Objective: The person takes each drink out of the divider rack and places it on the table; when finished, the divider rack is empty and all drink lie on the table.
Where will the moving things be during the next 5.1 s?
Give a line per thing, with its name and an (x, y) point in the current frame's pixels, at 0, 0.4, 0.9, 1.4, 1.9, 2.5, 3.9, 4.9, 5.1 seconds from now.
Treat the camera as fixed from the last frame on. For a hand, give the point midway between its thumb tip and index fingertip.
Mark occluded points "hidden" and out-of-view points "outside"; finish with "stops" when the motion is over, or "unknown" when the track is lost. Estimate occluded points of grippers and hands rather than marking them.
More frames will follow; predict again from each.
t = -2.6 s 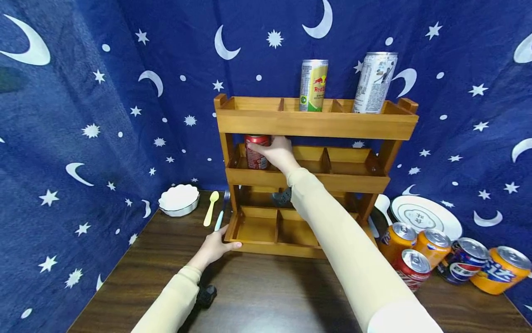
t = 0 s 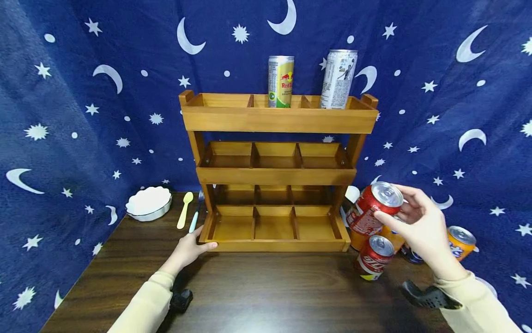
red cola can: (374, 208) (422, 236) (422, 262) (409, 265) stops
tall white and silver can: (338, 80) (338, 80) (338, 80) (338, 80) (338, 80) (338, 80) (338, 81) (366, 66) (396, 56)
right hand: (388, 204) (437, 231) (434, 256) (419, 261) (419, 262) (428, 253) (345, 63) (377, 47) (410, 35)

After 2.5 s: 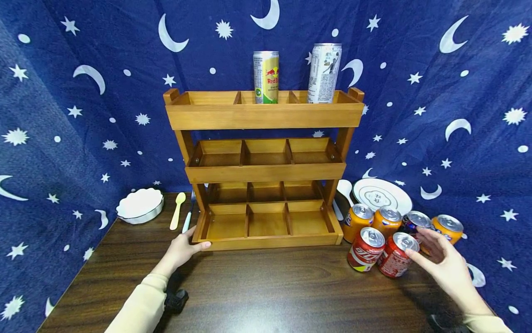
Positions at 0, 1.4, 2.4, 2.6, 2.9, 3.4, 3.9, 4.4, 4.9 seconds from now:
tall white and silver can: (324, 74) (323, 76) (347, 60) (374, 48) (411, 62) (439, 161) (453, 231) (443, 258) (431, 262)
right hand: (417, 243) (329, 57) (359, 40) (390, 27) (429, 44) (459, 150) (473, 225) (463, 251) (448, 256)

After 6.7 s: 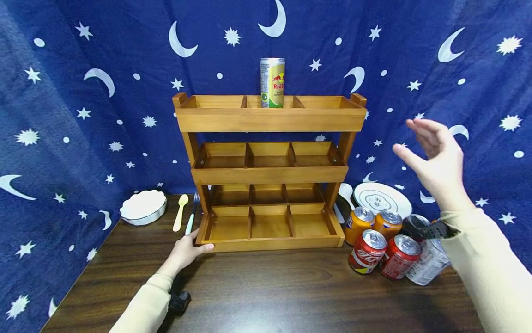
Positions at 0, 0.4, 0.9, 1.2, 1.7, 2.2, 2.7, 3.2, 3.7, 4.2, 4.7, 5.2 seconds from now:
yellow and green Red Bull can: (273, 84) (273, 84) (273, 84) (273, 84) (276, 84) (285, 75) (328, 58) (399, 120) (470, 187) (498, 236) (469, 258) (458, 263)
right hand: (407, 135) (328, 82) (276, 66) (271, 67) (274, 70) (286, 58) (335, 43) (413, 110) (489, 184) (516, 233) (487, 257) (475, 261)

